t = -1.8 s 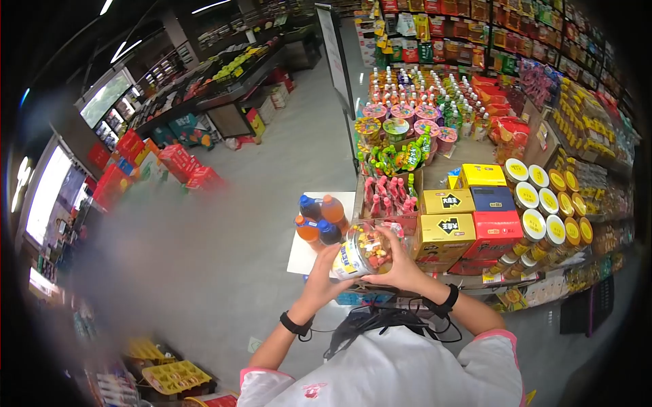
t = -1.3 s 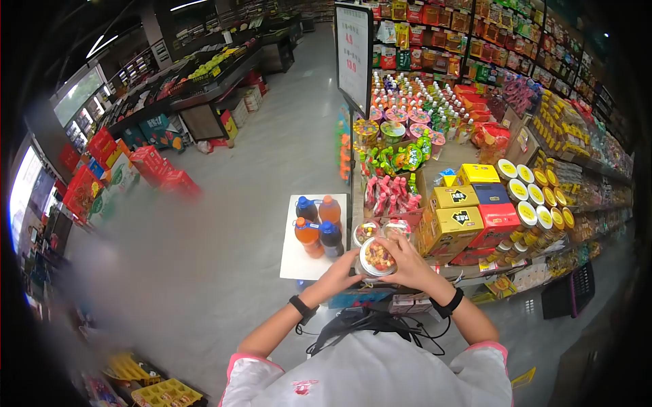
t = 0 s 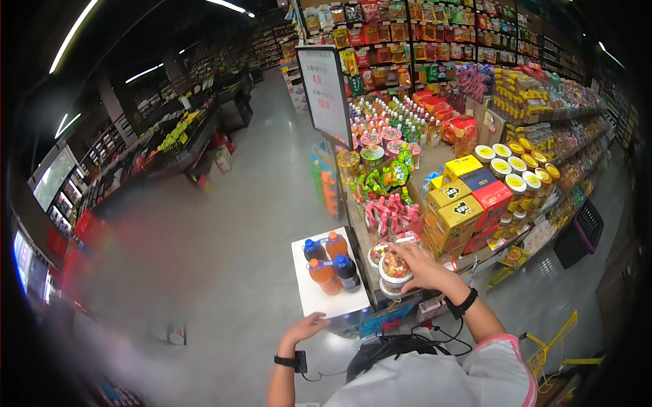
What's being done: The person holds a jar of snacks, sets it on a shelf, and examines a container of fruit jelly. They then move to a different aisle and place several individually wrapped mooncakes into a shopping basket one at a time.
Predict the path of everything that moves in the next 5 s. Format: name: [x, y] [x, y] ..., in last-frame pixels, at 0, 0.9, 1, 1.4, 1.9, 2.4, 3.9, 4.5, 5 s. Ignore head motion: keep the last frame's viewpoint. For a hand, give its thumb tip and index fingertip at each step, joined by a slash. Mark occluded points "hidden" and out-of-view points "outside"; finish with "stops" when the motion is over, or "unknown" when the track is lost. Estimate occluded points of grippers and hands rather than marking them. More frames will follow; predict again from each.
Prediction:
left hand: [328, 324]/[324, 316] [363, 327]/[351, 320] [373, 332]/[359, 325] [409, 349]/[396, 341] [484, 307]/[479, 297] [510, 285]/[507, 277] [562, 220]/[557, 217] [565, 217]/[560, 216] [558, 217]/[552, 216]
right hand: [404, 289]/[393, 247] [481, 312]/[489, 298] [490, 321]/[497, 310] [493, 395]/[493, 398] [477, 398]/[478, 398] [528, 353]/[527, 356] [565, 306]/[563, 312] [576, 220]/[576, 222] [568, 210]/[565, 213]

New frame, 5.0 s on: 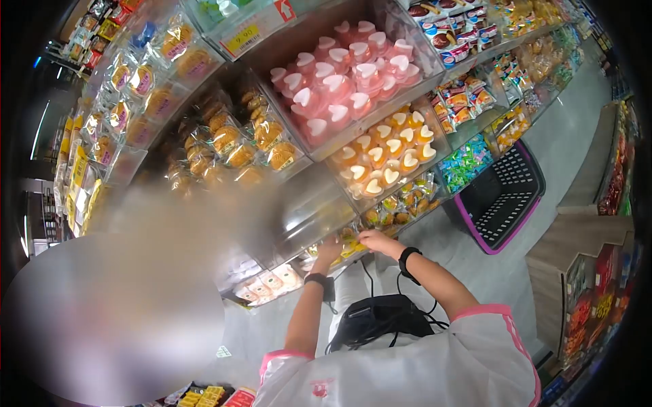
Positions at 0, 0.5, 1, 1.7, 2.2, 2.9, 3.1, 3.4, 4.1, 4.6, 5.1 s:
small wrapped mooncake: hidden [351, 244] [334, 263] [281, 210] hidden hidden hidden hidden hidden hidden hidden
small wrapped mooncake: hidden hidden hidden hidden hidden hidden hidden hidden hidden [335, 250] [320, 259]
left hand: [341, 243]/[335, 234] [345, 243]/[348, 237] [332, 280]/[339, 266] [279, 218]/[270, 209] [264, 198]/[264, 195] [251, 199]/[255, 197] [255, 205]/[258, 200] [279, 249]/[285, 239] [331, 252]/[333, 242] [321, 261]/[329, 251] [310, 259]/[312, 253]
right hand: [360, 242]/[356, 242] [360, 244]/[357, 248] [342, 262]/[342, 269] [283, 214]/[283, 201] [276, 192]/[274, 182] [268, 196]/[266, 189] [266, 195]/[264, 188] [292, 236]/[293, 235] [334, 260]/[335, 258] [342, 257]/[341, 242] [324, 261]/[329, 260]

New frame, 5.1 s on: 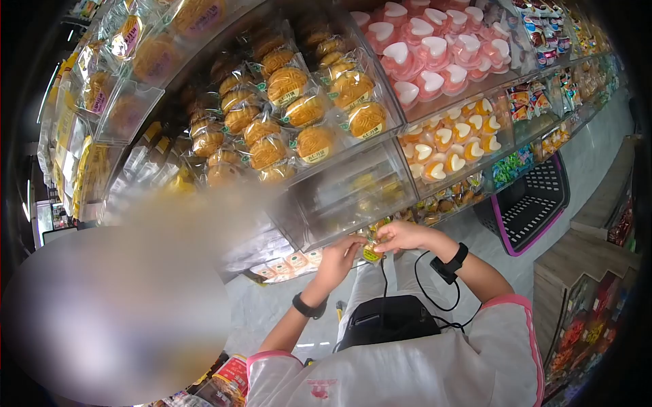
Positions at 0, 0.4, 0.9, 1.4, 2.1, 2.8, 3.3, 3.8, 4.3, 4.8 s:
small wrapped mooncake: [370, 247] [337, 210] hidden hidden hidden hidden hidden hidden hidden hidden
left hand: [360, 247]/[363, 241] [320, 214]/[320, 209] [311, 187]/[299, 172] [312, 177]/[307, 169] [312, 258]/[311, 240] [375, 285]/[368, 276] [356, 262]/[352, 258] [350, 243]/[339, 246] [347, 236]/[336, 238] [346, 266]/[338, 260]
right hand: [375, 250]/[377, 248] [343, 210]/[351, 202] [304, 162]/[305, 160] [300, 161]/[302, 157] [355, 211]/[352, 205] [444, 248]/[443, 241] [446, 261]/[447, 255] [418, 262]/[419, 254] [383, 231]/[376, 217] [381, 234]/[374, 220]

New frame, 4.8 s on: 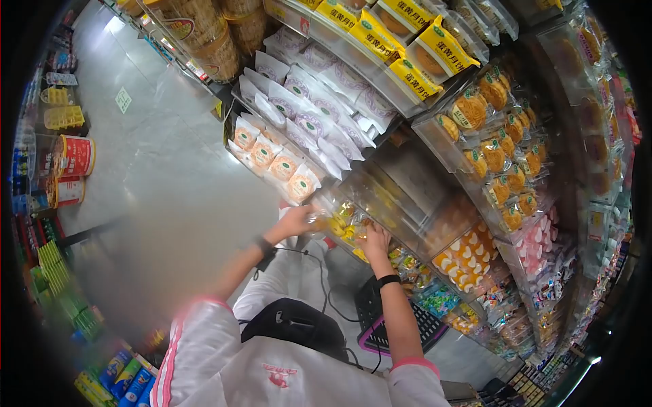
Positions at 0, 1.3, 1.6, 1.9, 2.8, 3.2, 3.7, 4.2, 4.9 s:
small wrapped mooncake: [362, 231] [408, 224] [413, 169] [392, 149] hidden hidden hidden hidden hidden
small wrapped mooncake: [320, 220] [222, 194] [196, 205] [187, 210] [241, 181] [360, 206] [401, 165] hidden hidden
left hand: [318, 228]/[313, 215] [218, 206]/[214, 193] [193, 216]/[188, 204] [187, 219]/[180, 212] [249, 201]/[232, 185] [361, 230]/[357, 199] [245, 194]/[242, 180] [187, 251]/[181, 240] [219, 225]/[213, 212]
right hand: [358, 240]/[366, 227] [407, 229]/[415, 225] [412, 175]/[421, 170] [389, 150]/[397, 147] [384, 153]/[388, 150] [361, 216]/[362, 196] [400, 166]/[406, 161] [394, 162]/[400, 146] [391, 162]/[404, 159]

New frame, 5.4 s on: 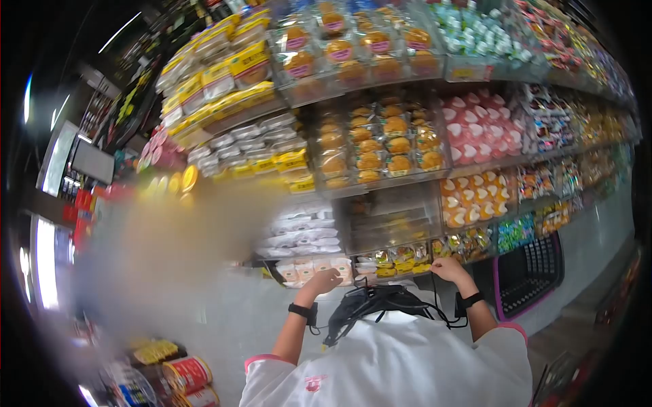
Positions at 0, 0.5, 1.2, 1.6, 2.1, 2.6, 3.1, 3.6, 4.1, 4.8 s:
small wrapped mooncake: hidden hidden hidden [335, 295] [360, 364] [335, 341] [327, 320] [326, 335] [325, 348] [304, 279]
small wrapped mooncake: hidden hidden hidden hidden hidden [381, 263] [367, 232] [354, 212] stops
left hand: [341, 279]/[338, 276] [366, 261]/[367, 257] [365, 263]/[367, 259] [338, 302]/[333, 296] [366, 364]/[359, 368] [342, 342]/[332, 344] [334, 323]/[324, 321] [346, 353]/[339, 356] [332, 348]/[326, 350] [309, 286]/[301, 284]
right hand: [429, 268]/[432, 269] [438, 300]/[439, 301] [435, 289]/[435, 290] [410, 263]/[409, 261] [386, 267]/[383, 265] [389, 269]/[390, 268] [372, 242]/[370, 241] [365, 223]/[362, 222] [365, 224]/[357, 220] [360, 230]/[358, 225]

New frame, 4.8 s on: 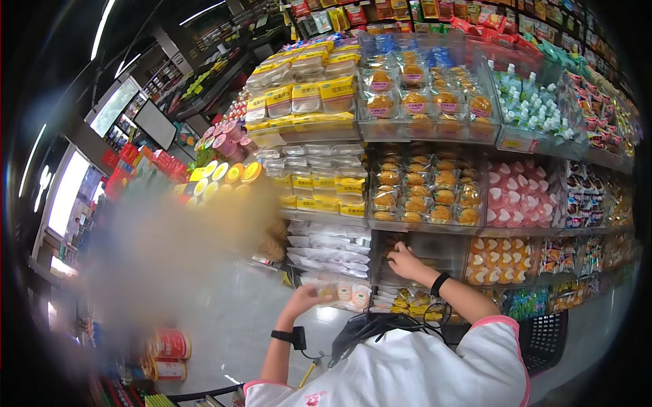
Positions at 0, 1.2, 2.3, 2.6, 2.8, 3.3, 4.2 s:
small wrapped mooncake: [327, 292] [401, 263] hidden hidden hidden hidden [392, 257]
left hand: [329, 299]/[322, 295] [337, 286]/[338, 278] [289, 313]/[289, 308] [286, 322]/[285, 318] [287, 323]/[285, 319] [294, 324]/[292, 321] [380, 317]/[377, 314]
right hand: [390, 264]/[390, 258] [401, 269]/[406, 262] [393, 255]/[393, 248] [392, 253]/[394, 248] [390, 251]/[392, 244] [389, 249]/[390, 241] [463, 319]/[462, 314]

